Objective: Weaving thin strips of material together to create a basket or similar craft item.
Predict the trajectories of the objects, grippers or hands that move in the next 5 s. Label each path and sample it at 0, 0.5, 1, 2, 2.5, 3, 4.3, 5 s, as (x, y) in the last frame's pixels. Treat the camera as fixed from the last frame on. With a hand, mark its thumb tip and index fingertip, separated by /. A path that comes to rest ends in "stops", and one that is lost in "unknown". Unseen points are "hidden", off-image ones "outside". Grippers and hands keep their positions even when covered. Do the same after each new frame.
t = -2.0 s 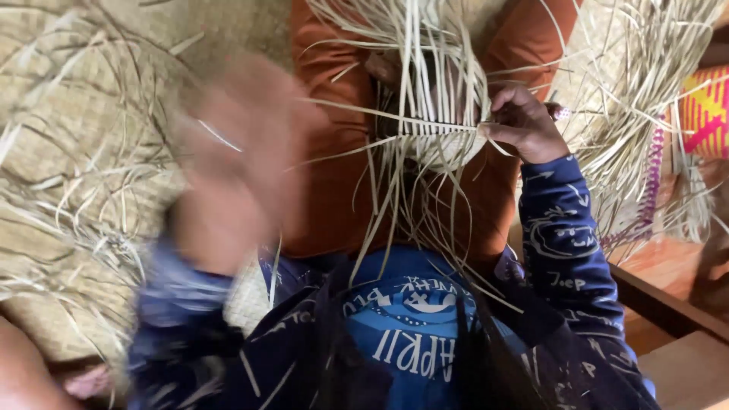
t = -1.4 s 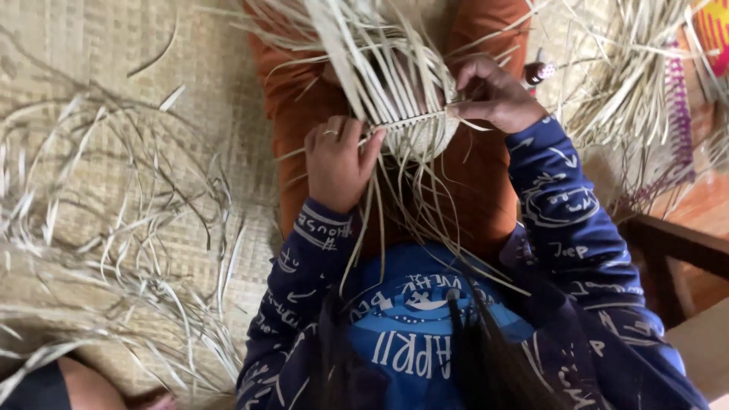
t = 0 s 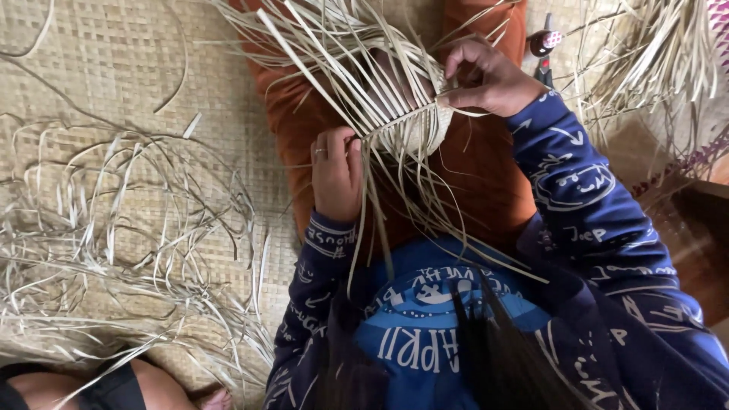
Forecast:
partly woven straw basket: (401, 105) (402, 105) (404, 104) (410, 114) (403, 112) (397, 113) (389, 114) (389, 118)
left hand: (358, 145)/(355, 135) (360, 144)/(347, 147) (361, 139)/(345, 96) (378, 158)/(358, 119) (376, 155)/(362, 133) (380, 144)/(336, 129) (404, 141)/(405, 111) (406, 143)/(410, 112)
right hand: (442, 104)/(452, 81) (442, 106)/(451, 82) (446, 103)/(451, 80) (454, 97)/(446, 78) (450, 95)/(441, 74) (444, 98)/(437, 78) (429, 102)/(423, 81) (433, 109)/(443, 103)

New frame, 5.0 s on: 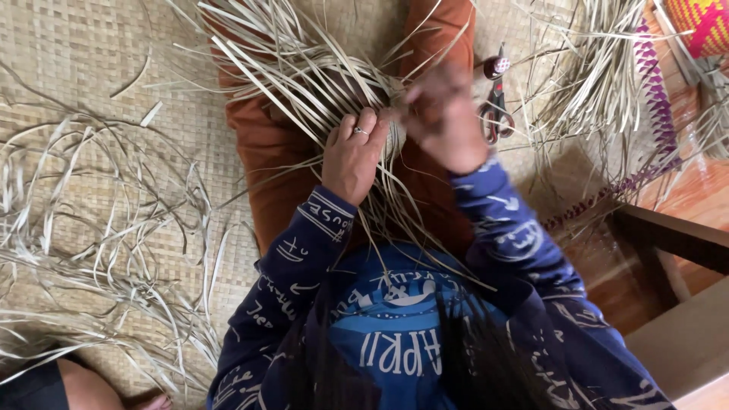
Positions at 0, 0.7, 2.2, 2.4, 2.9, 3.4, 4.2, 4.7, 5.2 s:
left hand: (378, 137)/(384, 106) (379, 129)/(383, 109) (375, 140)/(382, 111) (374, 141)/(382, 109) (376, 141)/(389, 109) (380, 131)/(386, 110) (367, 130)/(368, 122) (359, 129)/(350, 120) (360, 133)/(342, 117)
right hand: (406, 105)/(416, 100) (396, 156)/(412, 139) (398, 129)/(392, 128) (411, 122)/(410, 130) (384, 84)/(382, 88) unknown

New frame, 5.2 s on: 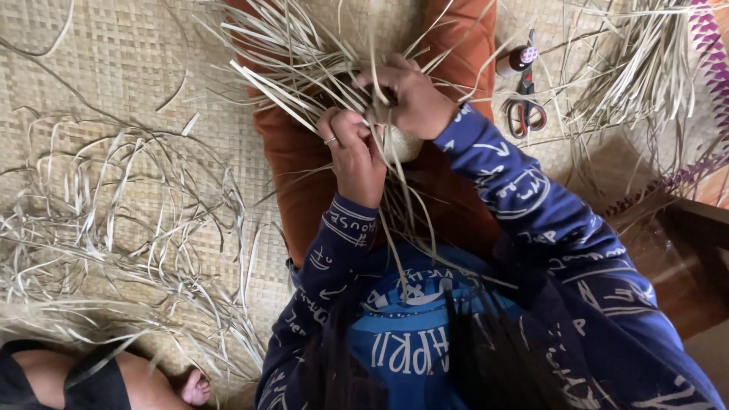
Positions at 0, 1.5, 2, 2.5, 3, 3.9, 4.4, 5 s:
partly woven straw basket: (378, 112) (376, 120) (372, 121) (374, 122) (373, 117) (374, 126) stops
left hand: (379, 133)/(360, 118) (376, 138)/(375, 108) (372, 131)/(376, 125) (382, 126)/(376, 126) (381, 120)/(367, 113) (381, 132)/(377, 129) (395, 131)/(364, 101) (394, 127)/(383, 126)
right hand: (374, 119)/(358, 83) (386, 130)/(389, 123) (390, 131)/(393, 111) (392, 118)/(391, 114) (390, 133)/(385, 126) (397, 135)/(397, 126) (396, 117)/(392, 115) (395, 125)/(393, 121)

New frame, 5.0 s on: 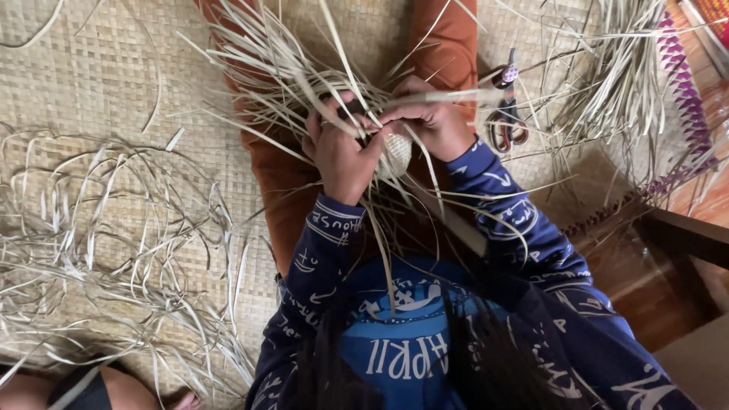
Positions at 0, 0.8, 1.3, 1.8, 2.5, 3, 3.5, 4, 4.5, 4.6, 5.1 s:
partly woven straw basket: (369, 129) (367, 131) (367, 134) (369, 131) (372, 128) (376, 121) (374, 131) (378, 144) (375, 142) (373, 137) (376, 136)
left hand: (384, 130)/(374, 129) (382, 129)/(367, 121) (391, 143)/(354, 109) (386, 140)/(376, 125) (395, 133)/(377, 133) (393, 130)/(380, 119) (402, 100)/(358, 96) (303, 66)/(219, 59) (384, 170)/(351, 159) (360, 163)/(341, 156) (364, 156)/(353, 156)
right hand: (385, 128)/(383, 124) (393, 150)/(390, 147) (387, 127)/(387, 128) (380, 107)/(377, 104) (367, 111)/(372, 114) (407, 180)/(401, 174) (392, 197)/(383, 174) (556, 198)/(561, 179) (393, 165)/(394, 159) (395, 165)/(399, 159) (397, 158)/(398, 136)

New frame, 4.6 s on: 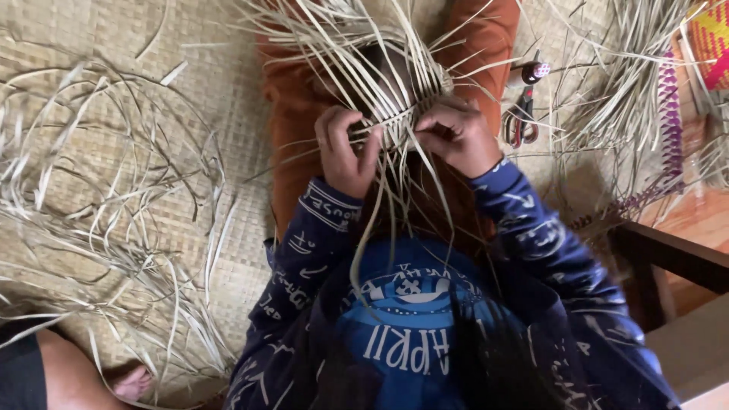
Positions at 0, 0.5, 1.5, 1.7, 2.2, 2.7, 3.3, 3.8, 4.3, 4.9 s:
partly woven straw basket: (399, 100) (399, 101) (405, 103) (403, 100) (396, 102) (401, 91) (379, 98) (411, 86) (381, 93) (388, 92)
left hand: (379, 126)/(361, 115) (383, 120)/(371, 119) (383, 130)/(384, 130) (390, 129)/(385, 123) (396, 130)/(375, 102) (406, 127)/(367, 96) (380, 127)/(360, 69) (395, 115)/(384, 76) (375, 114)/(379, 106) (398, 115)/(388, 108)
right hand: (414, 136)/(421, 130) (413, 130)/(422, 107) (393, 139)/(389, 137) (396, 139)/(390, 134) (395, 127)/(409, 109) (396, 133)/(400, 61) (406, 125)/(397, 119) (421, 129)/(408, 119) (394, 124)/(382, 123) (397, 119)/(397, 105)

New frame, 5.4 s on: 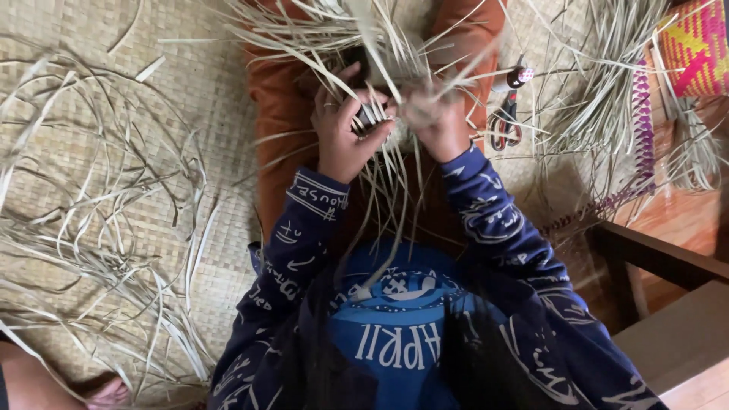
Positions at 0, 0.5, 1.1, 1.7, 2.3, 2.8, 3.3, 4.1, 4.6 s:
partly woven straw basket: (382, 98) (384, 101) (392, 98) (391, 99) (391, 98) (394, 99) (400, 96) (384, 107) (372, 117)
left hand: (395, 124)/(382, 104) (394, 126)/(383, 109) (394, 114)/(390, 90) (391, 106)/(375, 83) (395, 109)/(390, 88) (400, 109)/(394, 92) (395, 116)/(388, 79) (363, 76)/(355, 78) (339, 84)/(304, 42)
right hand: (397, 111)/(399, 98) (410, 130)/(404, 123) (402, 128)/(397, 126) (405, 128)/(399, 121) (405, 102)/(406, 105) (407, 122)/(402, 116) (401, 99)/(403, 99) (421, 112)/(423, 97) (397, 130)/(418, 131)

